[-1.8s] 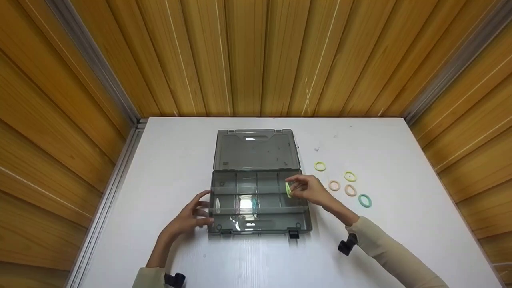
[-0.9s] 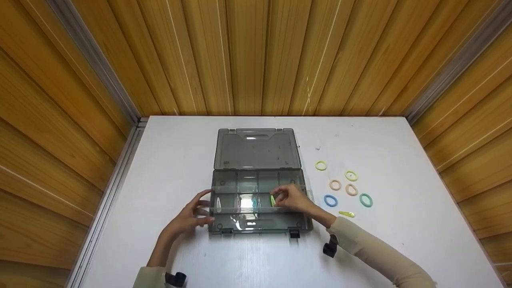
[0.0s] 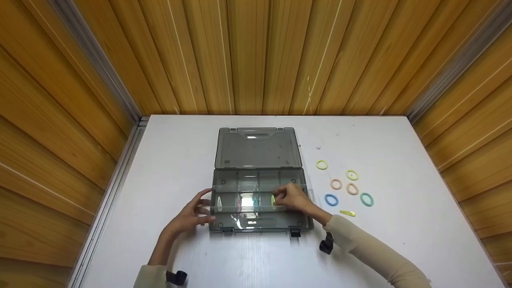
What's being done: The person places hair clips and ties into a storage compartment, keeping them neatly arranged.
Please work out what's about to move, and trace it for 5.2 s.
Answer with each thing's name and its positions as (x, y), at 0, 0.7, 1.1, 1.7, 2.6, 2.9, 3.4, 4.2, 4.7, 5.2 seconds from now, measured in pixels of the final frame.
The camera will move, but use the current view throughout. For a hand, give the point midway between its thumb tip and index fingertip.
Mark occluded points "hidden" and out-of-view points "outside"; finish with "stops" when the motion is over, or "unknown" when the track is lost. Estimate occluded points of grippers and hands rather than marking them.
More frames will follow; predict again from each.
yellow hair clip: (348, 213) (348, 213) (348, 213) (348, 213) (348, 215) (346, 214) (341, 212) (321, 199) (297, 194) (289, 197)
right hand: (279, 202) (304, 186) (332, 186) (349, 209) (352, 221) (350, 219) (345, 215) (324, 200) (302, 196) (294, 197)

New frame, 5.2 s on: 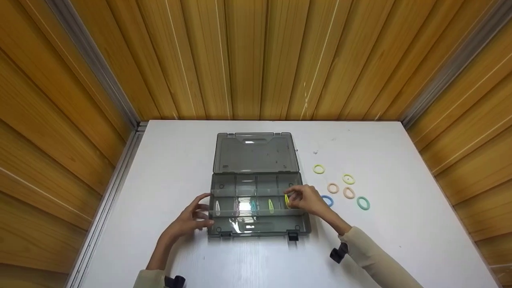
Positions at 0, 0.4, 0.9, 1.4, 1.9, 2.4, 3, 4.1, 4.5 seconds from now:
blue hair tie: (327, 201) (327, 201) (327, 201) (327, 201) (327, 201) (327, 201) (327, 201) (307, 173) (287, 175)
right hand: (291, 200) (292, 204) (293, 205) (295, 206) (312, 193) (335, 192) (335, 199) (313, 173) (295, 175)

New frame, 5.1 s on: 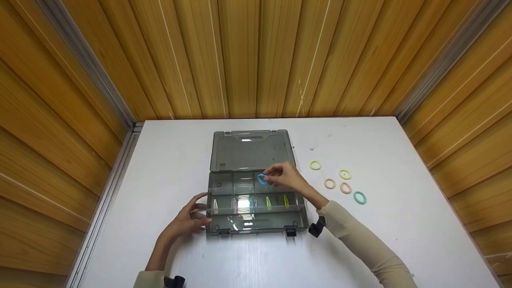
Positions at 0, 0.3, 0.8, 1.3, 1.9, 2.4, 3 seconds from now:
blue hair tie: (263, 179) (251, 179) (238, 180) (230, 181) (218, 187) stops
right hand: (269, 180) (257, 180) (244, 182) (237, 182) (227, 186) (228, 185) (254, 169)

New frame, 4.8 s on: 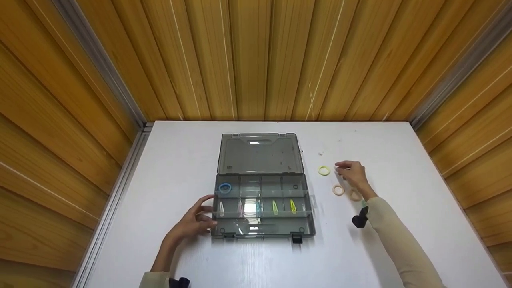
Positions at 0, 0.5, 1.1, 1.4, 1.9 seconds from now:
right hand: (341, 169) (333, 169) (332, 173) (335, 172) (325, 163)

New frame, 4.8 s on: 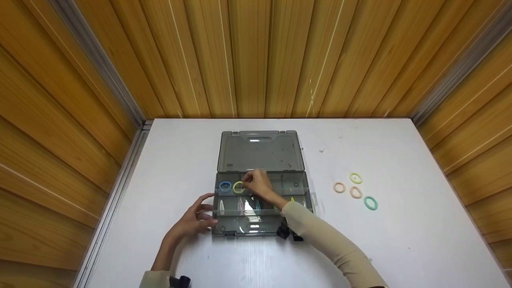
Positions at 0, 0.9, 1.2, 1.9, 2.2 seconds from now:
right hand: (247, 186) (246, 186) (246, 185) (264, 175) (289, 170)

